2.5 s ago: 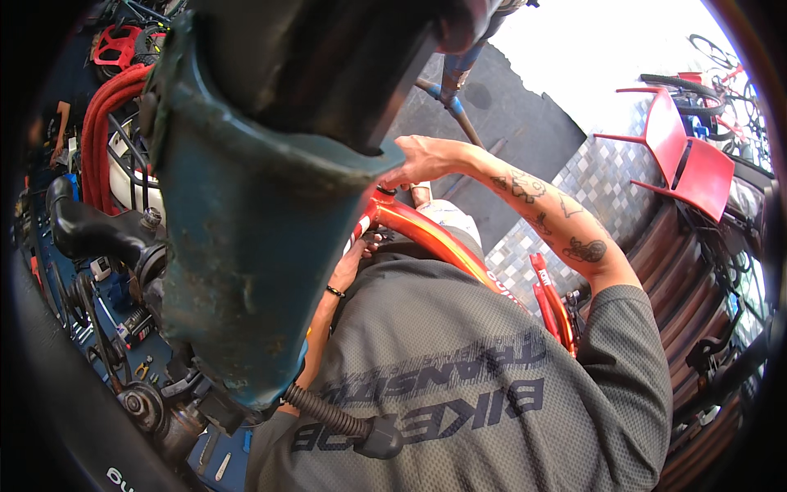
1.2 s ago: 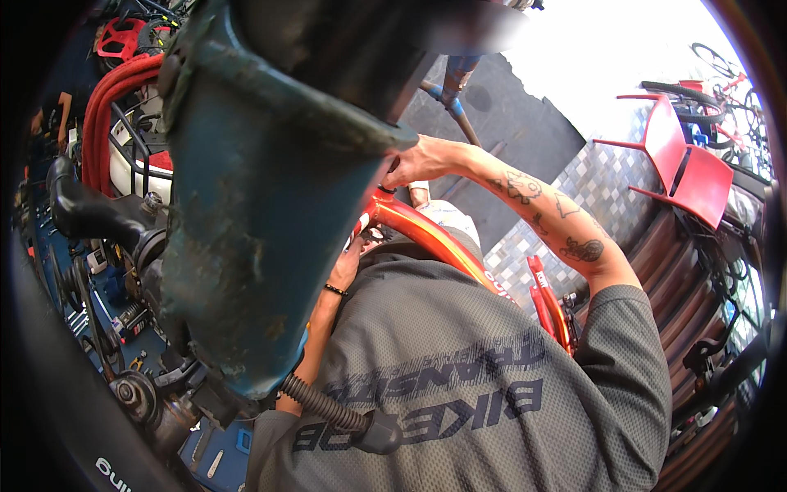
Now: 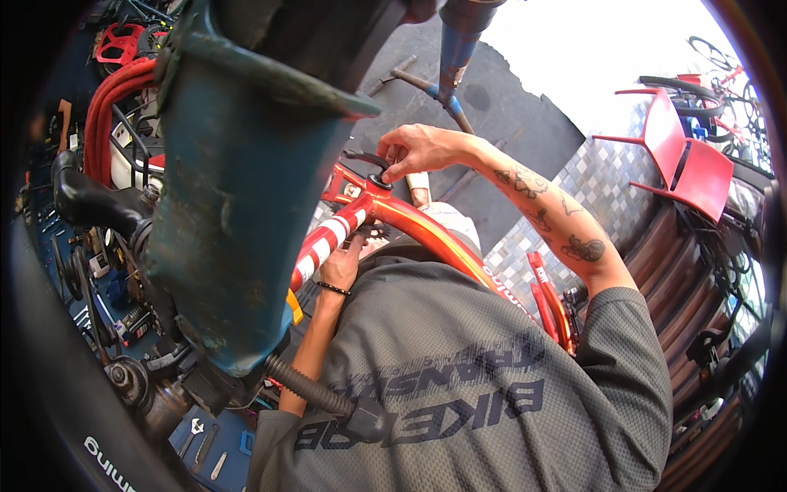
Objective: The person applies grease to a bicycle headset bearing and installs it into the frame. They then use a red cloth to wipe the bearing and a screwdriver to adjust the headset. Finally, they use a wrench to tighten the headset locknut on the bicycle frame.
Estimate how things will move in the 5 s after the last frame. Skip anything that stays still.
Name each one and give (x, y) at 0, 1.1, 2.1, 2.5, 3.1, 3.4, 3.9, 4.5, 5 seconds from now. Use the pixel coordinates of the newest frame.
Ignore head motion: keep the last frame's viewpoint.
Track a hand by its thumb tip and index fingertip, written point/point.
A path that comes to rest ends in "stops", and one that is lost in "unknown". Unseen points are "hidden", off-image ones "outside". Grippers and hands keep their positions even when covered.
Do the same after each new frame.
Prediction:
left hand: (361, 234)/(365, 226) (358, 237)/(360, 234) (359, 235)/(357, 218) (360, 233)/(360, 220) (363, 231)/(365, 220) (365, 229)/(370, 221) (353, 228)/(368, 223) (374, 228)/(368, 210) (300, 284)/(307, 280)
right hand: (389, 180)/(384, 164) (385, 183)/(392, 176) (396, 176)/(382, 159) (385, 181)/(387, 174) (385, 181)/(400, 181) (381, 181)/(395, 178) (383, 178)/(396, 181) (411, 155)/(426, 153) (457, 152)/(466, 145)

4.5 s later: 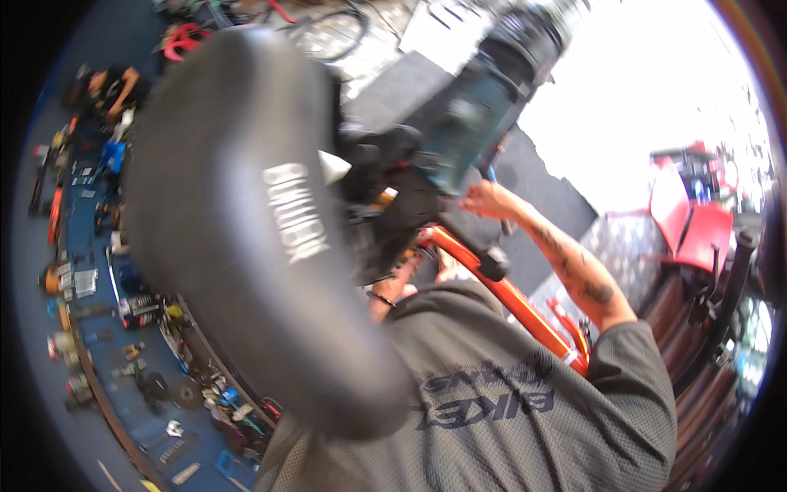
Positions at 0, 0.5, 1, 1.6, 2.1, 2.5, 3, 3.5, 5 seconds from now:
adjustable wrench: (166, 434) (166, 434) (166, 434) (180, 444) (170, 400) (168, 289) (342, 441) (588, 176) (478, 228)
left hand: (420, 266)/(417, 250) (335, 312)/(342, 310) (233, 350)/(230, 346) (158, 432)/(165, 439) (152, 406)/(163, 406) (177, 296)/(167, 289) (402, 270)/(402, 242) (445, 249)/(449, 252) (436, 265)/(423, 255)
right hand: (461, 206)/(471, 208) (498, 207)/(505, 203) (411, 280)/(413, 268) (292, 270)/(292, 252) (241, 292)/(267, 299) (163, 266)/(169, 277) (344, 411)/(364, 388) (578, 182)/(589, 186) (477, 240)/(481, 232)

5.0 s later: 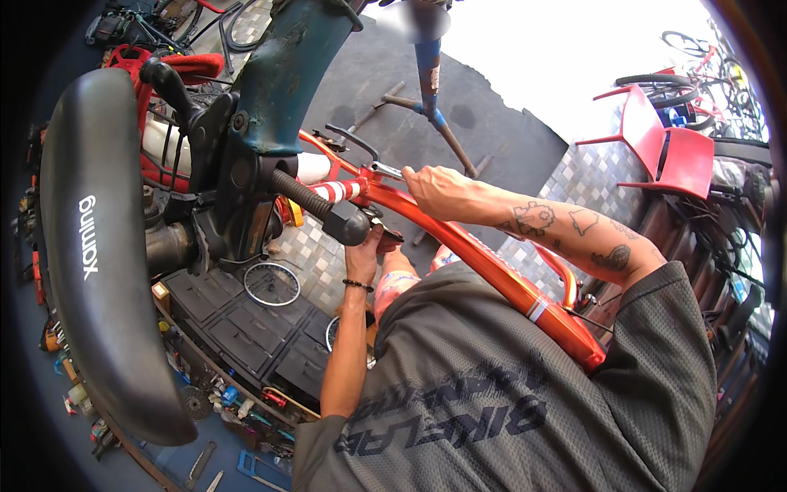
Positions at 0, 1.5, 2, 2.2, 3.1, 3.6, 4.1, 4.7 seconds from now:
adjustable wrench: (412, 180) (412, 183) (423, 179) (434, 182) (413, 182) (414, 183) (442, 191) (417, 178)
black bicycle crank: (370, 192) (368, 195) (362, 200) (363, 200) (357, 203) (364, 194) (352, 204) (364, 193)
left hand: (381, 224)/(369, 216) (357, 208)/(365, 206) (387, 226)/(395, 223) (387, 226)/(396, 224) (319, 234)/(350, 234) (307, 202)/(321, 202) (347, 239)/(343, 222) (370, 219)/(370, 218)
right hand: (416, 192)/(420, 182) (417, 196)/(412, 174) (425, 195)/(413, 172) (426, 196)/(413, 172) (419, 193)/(406, 167) (421, 194)/(407, 171) (449, 204)/(436, 179) (423, 195)/(412, 170)

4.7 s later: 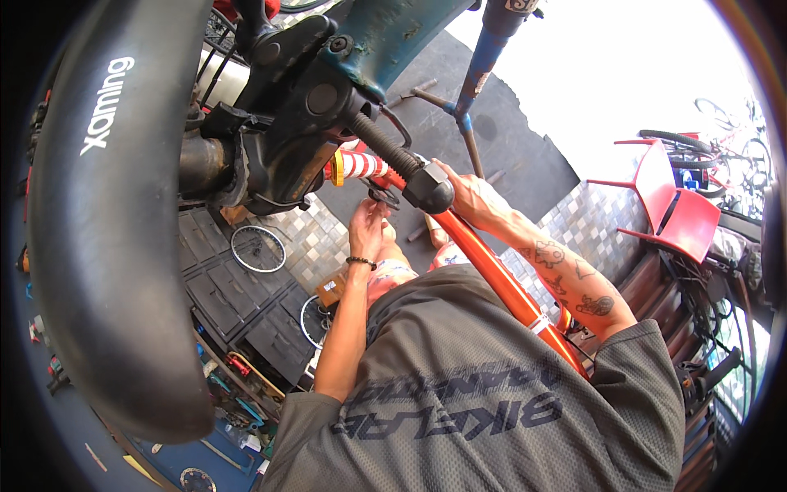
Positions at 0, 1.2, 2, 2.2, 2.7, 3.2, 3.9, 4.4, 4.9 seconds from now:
adjustable wrench: (440, 172) (430, 173) (432, 172) (435, 173) (468, 185) (468, 193) (434, 172) stops
left hand: (382, 202)/(381, 201) (378, 210)/(393, 214) (326, 177)/(335, 177) (323, 178)/(332, 172) (399, 236)/(401, 226) (329, 201)/(338, 191) (379, 209)/(385, 209) stops
right hand: (443, 190)/(438, 163) (433, 187)/(425, 158) (435, 183)/(427, 158) (439, 186)/(432, 162) (472, 198)/(463, 170) (471, 207)/(463, 182) (440, 187)/(431, 159) stops

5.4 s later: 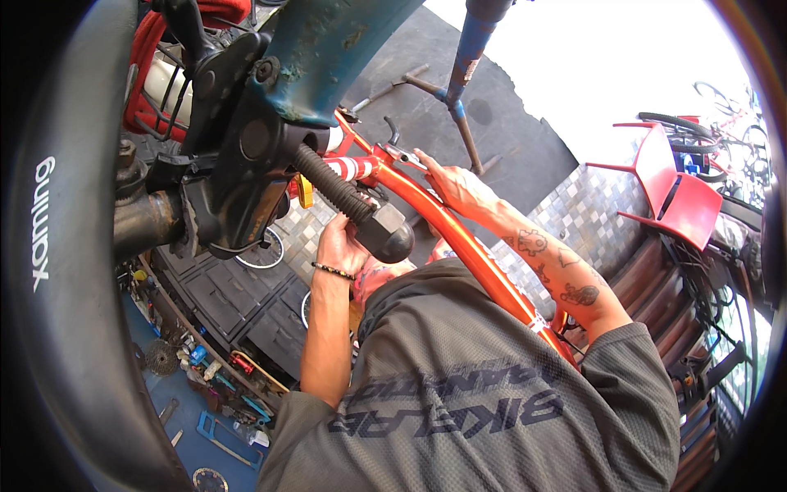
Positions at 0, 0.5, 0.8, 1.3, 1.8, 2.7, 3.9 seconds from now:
adjustable wrench: (423, 166) (493, 171) (489, 178) (463, 169) (430, 169) (421, 164) (420, 165)
left hand: (349, 194)/(365, 197) (364, 190)/(356, 179) (320, 201)/(320, 186) (358, 189)/(359, 187) (363, 207)/(376, 201) (367, 219)/(354, 195) (384, 198)/(387, 199)
right hand: (431, 181)/(422, 152) (493, 180)/(490, 157) (492, 189)/(488, 167) (468, 184)/(464, 159) (438, 186)/(430, 155) (429, 180)/(420, 150) (426, 181)/(423, 155)

